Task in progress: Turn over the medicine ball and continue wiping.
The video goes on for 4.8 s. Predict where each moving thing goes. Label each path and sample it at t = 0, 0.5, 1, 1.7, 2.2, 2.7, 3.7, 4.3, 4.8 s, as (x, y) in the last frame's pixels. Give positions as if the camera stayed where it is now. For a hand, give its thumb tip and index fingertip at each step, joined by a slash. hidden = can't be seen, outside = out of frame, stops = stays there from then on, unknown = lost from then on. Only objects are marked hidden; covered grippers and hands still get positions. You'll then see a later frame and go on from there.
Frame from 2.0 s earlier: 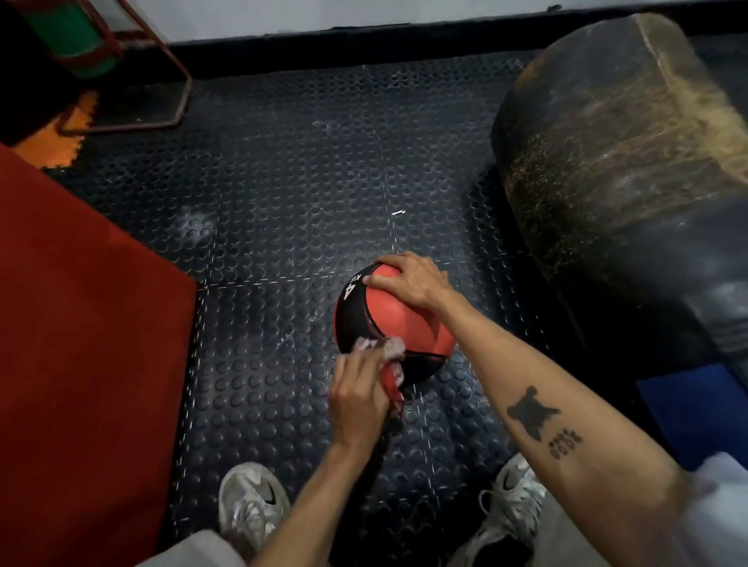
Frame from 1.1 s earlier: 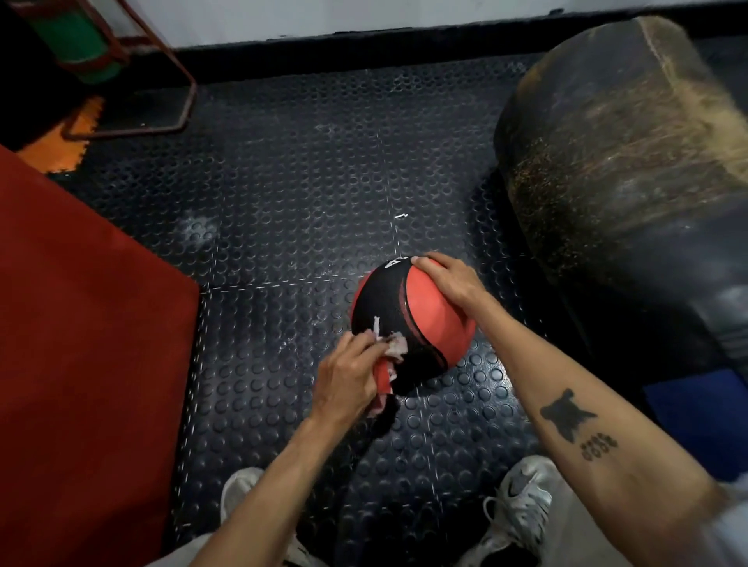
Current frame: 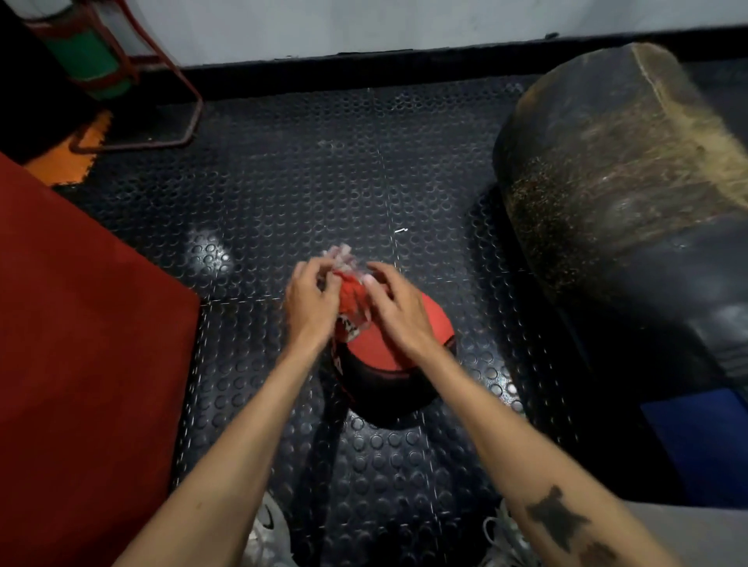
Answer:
red and black medicine ball: (393, 351) (393, 351) (359, 361) (357, 374) (359, 384) (352, 380) (338, 380) (335, 370) (331, 328)
frayed red, black and white cleaning rag: (348, 292) (373, 270) (376, 329) (372, 327) (379, 338) (378, 339) (385, 342) (400, 376) (403, 327)
left hand: (337, 275)/(339, 266) (362, 315)/(337, 288) (376, 372)/(325, 302) (371, 394)/(336, 304) (360, 403)/(344, 309) (358, 412)/(333, 308) (331, 399)/(290, 312) (309, 378)/(292, 310) (341, 299)/(308, 268)
right hand: (363, 283)/(366, 264) (376, 254)/(369, 258) (403, 370)/(381, 331) (393, 349)/(379, 315) (389, 368)/(379, 332) (391, 371)/(373, 334) (388, 381)/(381, 340) (413, 397)/(398, 386) (409, 315)/(401, 315)

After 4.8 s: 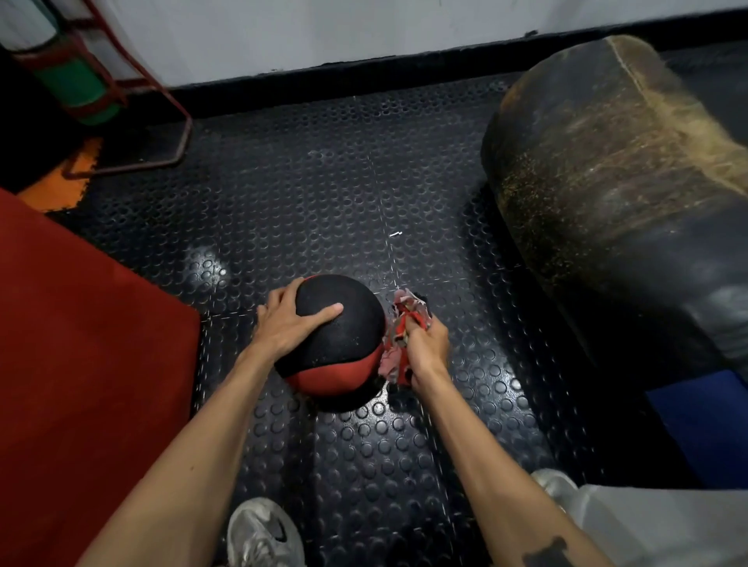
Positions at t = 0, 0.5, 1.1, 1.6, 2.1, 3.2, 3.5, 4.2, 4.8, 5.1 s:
red and black medicine ball: (331, 336) (326, 333) (322, 341) (321, 354) (360, 379) (370, 381) (372, 384) (348, 386) stops
frayed red, black and white cleaning rag: (403, 330) (371, 339) (348, 331) (322, 326) (415, 326) (396, 315) (398, 321) (357, 356) (370, 331) (384, 356)
left hand: (340, 306)/(305, 278) (326, 297)/(276, 292) (322, 302)/(269, 298) (329, 341)/(278, 370) (383, 405)/(322, 329) (400, 410)/(335, 332) (401, 423)/(345, 332) (371, 399)/(321, 322) (373, 406)/(326, 322) (356, 412)/(332, 316)
right hand: (408, 317)/(401, 318) (387, 361)/(375, 327) (361, 362)/(349, 325) (345, 345)/(323, 315) (419, 332)/(406, 313) (413, 321)/(394, 308) (414, 332)/(395, 318) (374, 374)/(352, 343) (386, 346)/(366, 321) (396, 372)/(381, 341)

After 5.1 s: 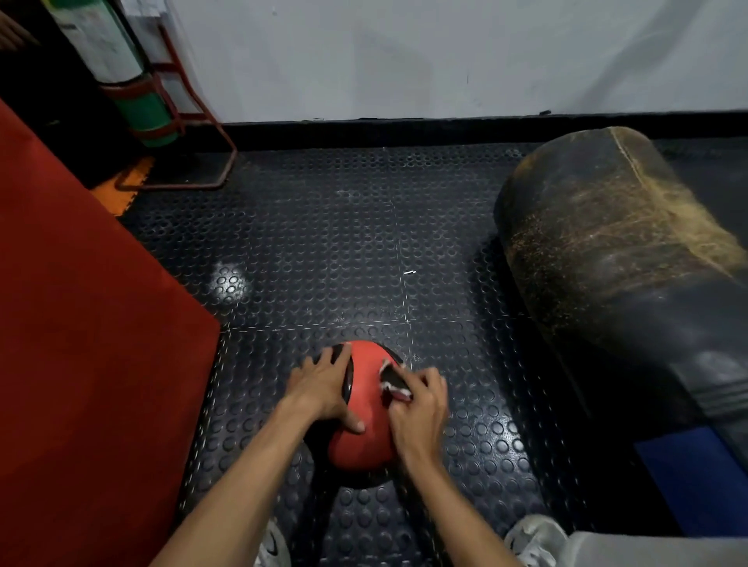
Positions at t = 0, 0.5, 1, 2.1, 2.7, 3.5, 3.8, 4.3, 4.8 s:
frayed red, black and white cleaning rag: (394, 381) (383, 355) (379, 372) (386, 361) (408, 358) (397, 373) (388, 373) (402, 378) (419, 440)
left hand: (362, 431)/(349, 339) (357, 382)/(317, 346) (352, 422)/(329, 343) (351, 387)/(305, 369) (390, 388)/(336, 348) (367, 368)/(355, 337) (368, 376)/(364, 342) (364, 365)/(358, 335) (359, 362)/(347, 334)
right hand: (404, 398)/(393, 367) (388, 368)/(377, 345) (389, 395)/(372, 367) (388, 378)/(383, 352) (414, 378)/(403, 348) (402, 402)/(394, 362) (394, 397)/(388, 359) (408, 404)/(396, 369) (425, 447)/(417, 425)

